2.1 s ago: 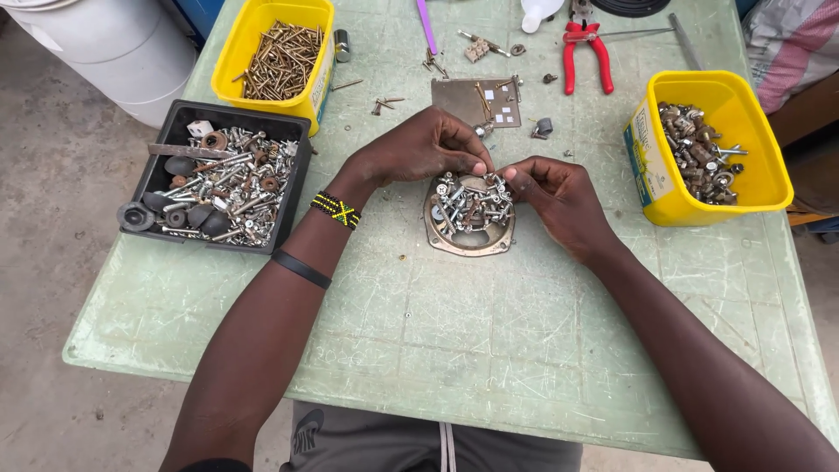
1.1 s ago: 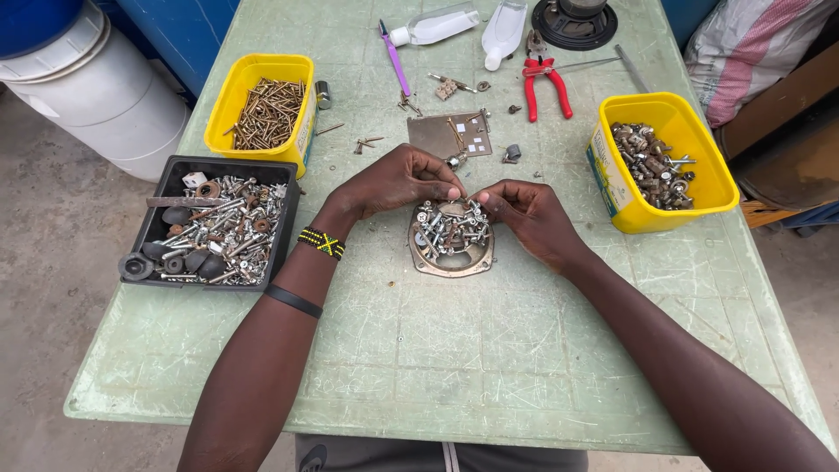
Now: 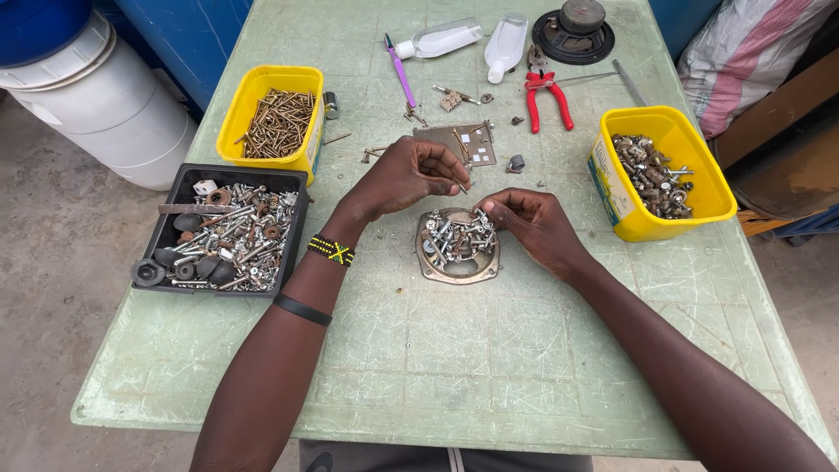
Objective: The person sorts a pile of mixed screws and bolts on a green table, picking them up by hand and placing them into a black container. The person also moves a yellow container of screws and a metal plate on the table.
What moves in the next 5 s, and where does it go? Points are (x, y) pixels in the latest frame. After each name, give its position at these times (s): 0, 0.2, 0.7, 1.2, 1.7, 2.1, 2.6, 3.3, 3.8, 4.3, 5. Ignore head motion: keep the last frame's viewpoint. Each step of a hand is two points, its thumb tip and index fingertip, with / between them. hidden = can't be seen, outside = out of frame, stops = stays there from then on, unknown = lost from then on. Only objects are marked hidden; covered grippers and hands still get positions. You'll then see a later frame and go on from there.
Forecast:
thin brass screw: (461, 186) (413, 175) hidden hidden hidden hidden hidden hidden hidden hidden hidden
slim metal screw: hidden hidden hidden hidden hidden hidden (482, 205) (513, 233) (520, 223) (527, 226) hidden
left hand: (465, 193)/(470, 177) (410, 177)/(419, 169) (275, 169)/(291, 161) (252, 166)/(258, 145) (365, 136)/(356, 141) (467, 187)/(466, 203) (467, 200)/(464, 208) (459, 203)/(461, 206) stops
right hand: (483, 205)/(474, 208) (483, 204)/(474, 207) (483, 204)/(475, 205) (482, 203)/(473, 206) (484, 204)/(475, 206) (481, 201)/(474, 203) (487, 191)/(480, 195) (510, 223)/(502, 216) (513, 233)/(505, 228) (504, 231)/(498, 220) (496, 233)/(490, 221)

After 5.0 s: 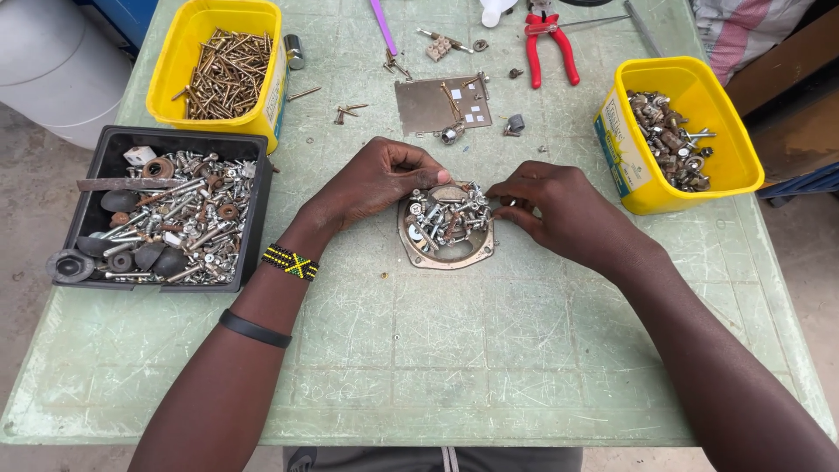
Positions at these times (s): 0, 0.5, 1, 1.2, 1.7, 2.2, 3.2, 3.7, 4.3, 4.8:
left hand: (449, 178)/(451, 180) (448, 177)/(451, 182) (410, 155)/(411, 153) (382, 279)/(383, 267) (421, 294)/(426, 293) (478, 317)/(480, 304) (301, 155)/(310, 140) (312, 135)/(312, 122) (502, 181)/(514, 185) (461, 165)/(468, 161)
right hand: (495, 210)/(488, 196) (494, 205)/(500, 203) (503, 221)/(497, 215) (509, 216)/(514, 223) (503, 236)/(501, 219) (500, 238)/(500, 231) (527, 180)/(534, 181) (515, 182)/(501, 174) (512, 194)/(513, 152) (511, 184)/(515, 163)

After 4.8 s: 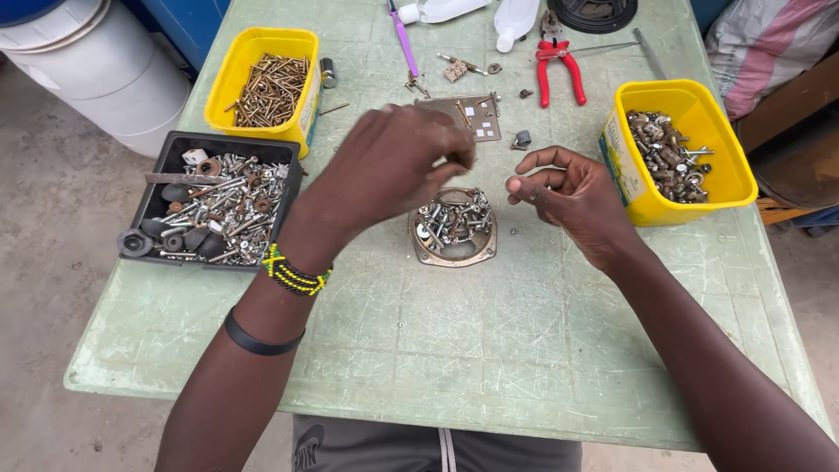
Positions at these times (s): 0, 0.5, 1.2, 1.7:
slim metal screw: hidden (584, 182) (564, 194) (551, 202)
small steel nut: (514, 231) (514, 231) (511, 236) (523, 192)
left hand: (463, 165)/(470, 162) (239, 113)/(260, 95) (453, 131)/(477, 132) (501, 201)/(520, 186)
right hand: (512, 187)/(517, 169) (531, 191)/(529, 184) (510, 249)/(510, 237) (523, 212)/(520, 210)

